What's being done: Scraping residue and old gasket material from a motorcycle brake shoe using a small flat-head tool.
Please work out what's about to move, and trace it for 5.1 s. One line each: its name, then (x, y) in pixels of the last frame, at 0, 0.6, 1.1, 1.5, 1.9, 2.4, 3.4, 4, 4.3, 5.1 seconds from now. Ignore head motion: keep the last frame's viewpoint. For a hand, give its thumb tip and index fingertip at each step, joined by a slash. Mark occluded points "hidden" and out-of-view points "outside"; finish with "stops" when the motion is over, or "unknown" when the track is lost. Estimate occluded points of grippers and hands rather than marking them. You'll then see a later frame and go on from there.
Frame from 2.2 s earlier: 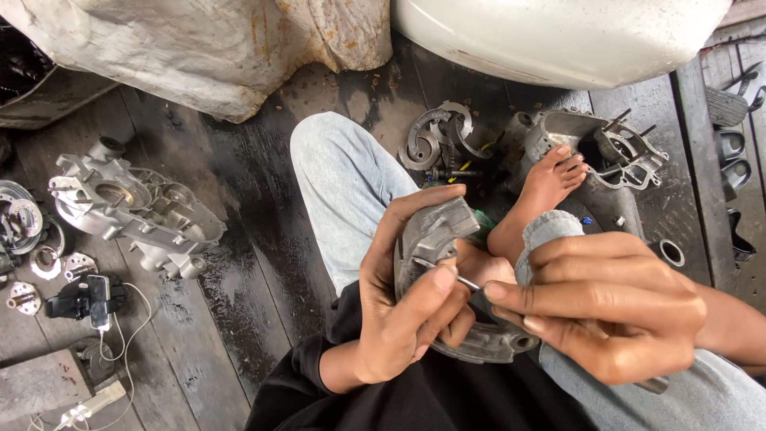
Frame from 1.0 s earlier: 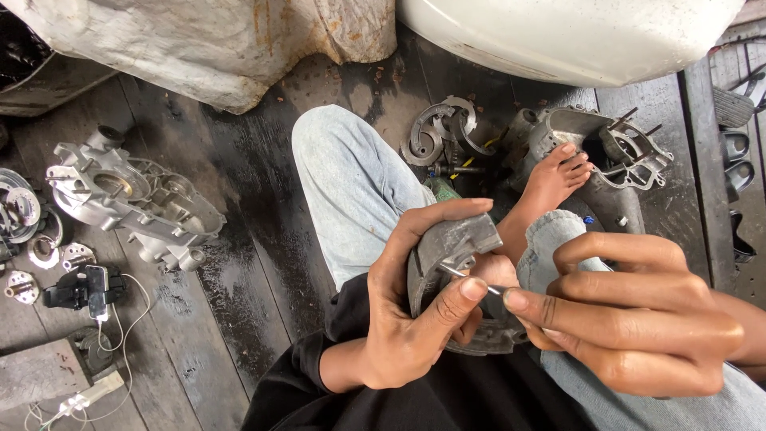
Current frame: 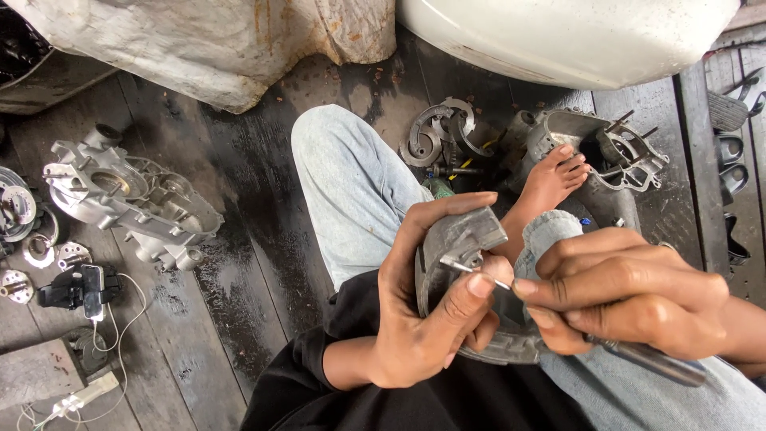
curved grey metal brake shoe: (438, 275) (431, 258) (435, 267) (442, 261) (440, 252) (467, 136) (508, 296) (481, 245) (479, 245) (482, 220)
small flat-head screwdriver with blue-black handle: (572, 323) (555, 318) (583, 320) (616, 327) (610, 319) (649, 262) outside (665, 317) (645, 313) (623, 321)
left hand: (482, 273)/(485, 206) (470, 261)/(472, 193) (479, 275)/(488, 209) (482, 273)/(485, 216) (486, 267)/(488, 209) (513, 168)/(475, 86) (481, 331)/(544, 254) (472, 277)/(496, 200) (476, 276)/(490, 200) (482, 245)/(496, 172)
right hand: (536, 325)/(563, 314) (521, 316)/(544, 308) (557, 317)/(583, 311) (593, 309)/(598, 325) (568, 317)/(610, 325) (595, 230)/(628, 279) outside/(753, 264) (621, 313)/(670, 308) (590, 306)/(636, 301) (566, 297)/(640, 315)

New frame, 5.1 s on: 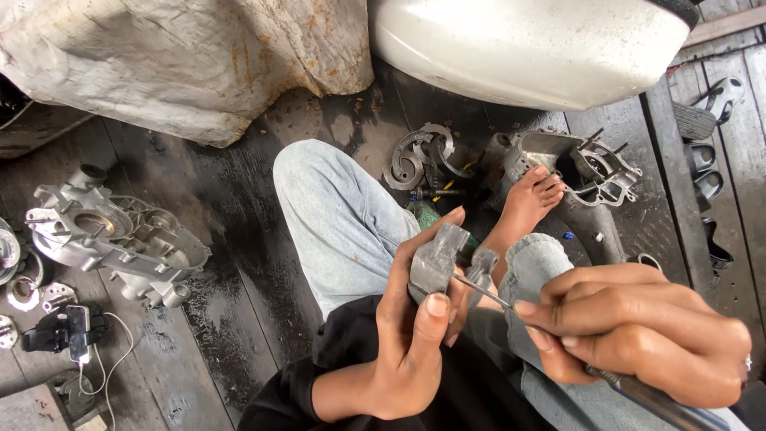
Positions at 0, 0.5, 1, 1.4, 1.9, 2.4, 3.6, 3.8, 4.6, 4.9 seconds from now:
curved grey metal brake shoe: (440, 266) (430, 260) (426, 280) (426, 287) (421, 305) (407, 295) (409, 300) stops
small flat-head screwdriver with blue-black handle: (580, 359) (563, 348) (569, 345) (560, 335) (554, 345) (538, 344) (526, 360) (532, 362) (535, 372) (541, 361)
left hand: (437, 295)/(455, 215) (426, 280)/(443, 209) (402, 273)/(463, 219) (398, 265)/(458, 218) (403, 264)/(444, 251) (384, 249)/(439, 186) (416, 242)/(479, 224) (425, 247)/(489, 236) (434, 243)/(492, 237) (428, 239)/(494, 235)
right hand: (528, 337)/(596, 353) (516, 323)/(571, 337) (511, 317)/(577, 338) (498, 317)/(562, 331) (504, 335)/(550, 335) (482, 321)/(533, 330) (486, 349)/(531, 343) (486, 349)/(534, 343) (477, 344)/(553, 358) (487, 335)/(554, 344)

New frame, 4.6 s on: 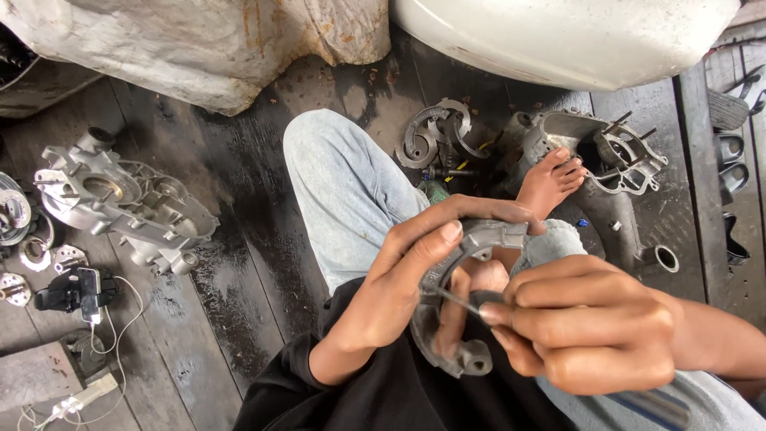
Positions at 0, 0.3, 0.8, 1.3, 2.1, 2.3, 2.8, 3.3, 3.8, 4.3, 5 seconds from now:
curved grey metal brake shoe: (433, 287) (430, 290) (420, 290) (420, 298) (421, 262) (405, 278) (403, 289) (420, 279) (418, 273) (419, 279) (419, 292)
small flat-head screwdriver with blue-black handle: (557, 365) (563, 354) (546, 351) (557, 345) (534, 292) (535, 310) (537, 332) (537, 339) (538, 344) (541, 347) (548, 348)
left hand: (459, 224)/(520, 221) (454, 220)/(522, 219) (454, 218)/(525, 233) (444, 216)/(522, 229) (437, 205)/(472, 186) (420, 207)/(470, 189) (411, 211)/(477, 215) (404, 203)/(477, 193) (401, 209)/(472, 196) (400, 213)/(473, 204) (402, 216)/(477, 210)
right hand: (495, 333)/(577, 352) (506, 324)/(578, 337) (497, 332)/(571, 344) (502, 326)/(566, 327) (477, 275)/(508, 274) (478, 310)/(489, 282) (494, 320)/(534, 316) (490, 312)/(554, 318) (481, 314)/(546, 321) (486, 314)/(563, 322) (497, 323)/(554, 328)

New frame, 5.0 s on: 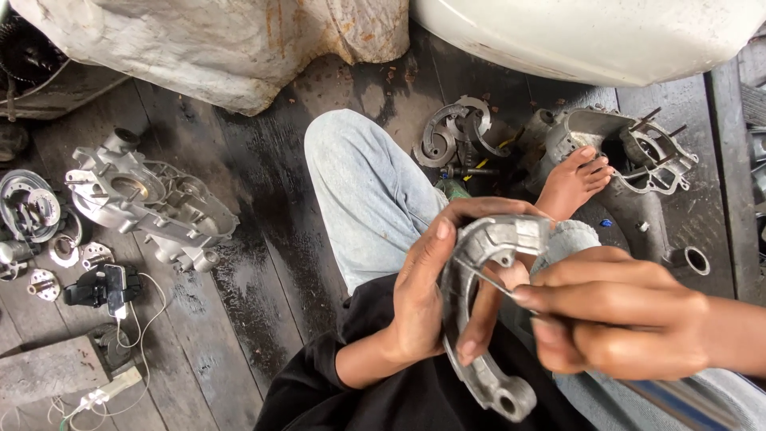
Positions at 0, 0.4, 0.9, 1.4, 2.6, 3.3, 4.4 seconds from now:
right hand: (537, 329)/(598, 335) (539, 328)/(607, 333) (530, 327)/(601, 328) (527, 317)/(603, 327) (561, 331)/(560, 322) (522, 329)/(591, 341) (549, 335)/(622, 339)

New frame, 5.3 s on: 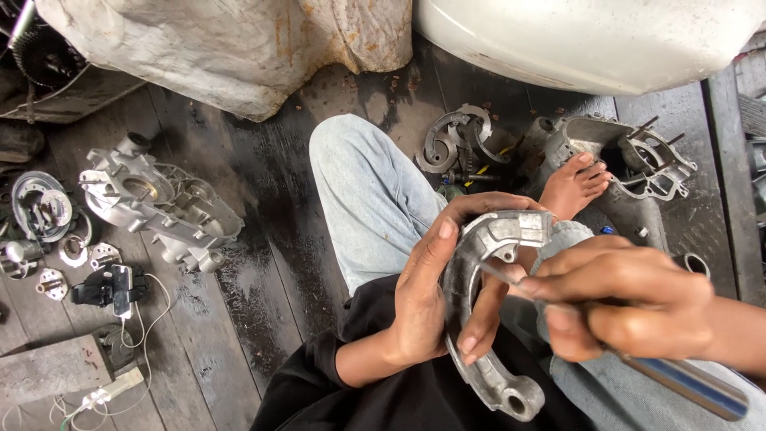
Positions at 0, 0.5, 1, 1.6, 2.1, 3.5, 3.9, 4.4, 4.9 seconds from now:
curved grey metal brake shoe: (458, 297) (459, 297) (457, 288) (457, 271) (452, 264) (446, 269) (446, 279) (445, 270) (446, 269)
small flat-head screwdriver with blue-black handle: (608, 345) (594, 344) (606, 352) (588, 342) (577, 324) (585, 327) (574, 335) (592, 322) (581, 340)
left hand: (447, 218)/(524, 208) (450, 221)/(526, 207) (445, 221)/(519, 205) (449, 221)/(508, 195) (442, 224)/(492, 189) (441, 223)/(482, 185) (425, 223)/(497, 189) (420, 211)/(500, 194) (424, 216)/(502, 195)
right hand: (560, 313)/(626, 321) (555, 318)/(623, 325) (557, 322)/(623, 329) (527, 308)/(599, 329) (524, 297)/(594, 313) (535, 299)/(589, 314) (527, 308)/(594, 312) (548, 294)/(581, 294) (531, 297)/(592, 316)

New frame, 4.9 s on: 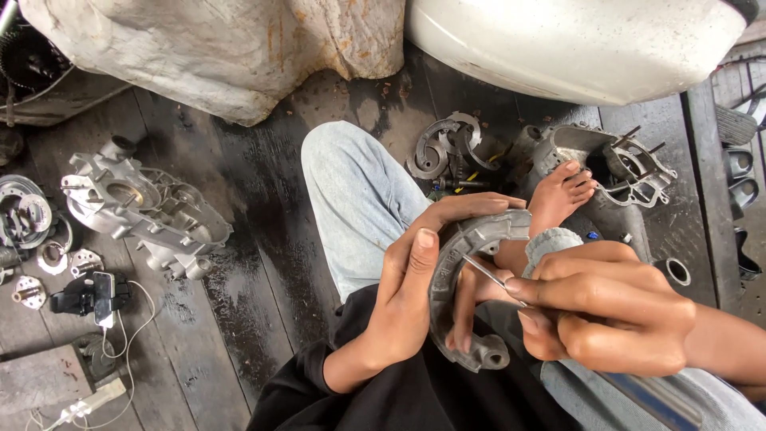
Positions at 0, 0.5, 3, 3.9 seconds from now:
curved grey metal brake shoe: (444, 281) (447, 277) hidden (503, 235)
small flat-head screwdriver with blue-black handle: (574, 351) (567, 354) (744, 271) (569, 252)
left hand: (424, 229)/(499, 208) (431, 227)/(502, 207) (469, 310)/(561, 332) (489, 255)/(472, 170)
right hand: (526, 308)/(585, 326) (519, 321)/(576, 329) (761, 254)/outside (537, 231)/(535, 195)

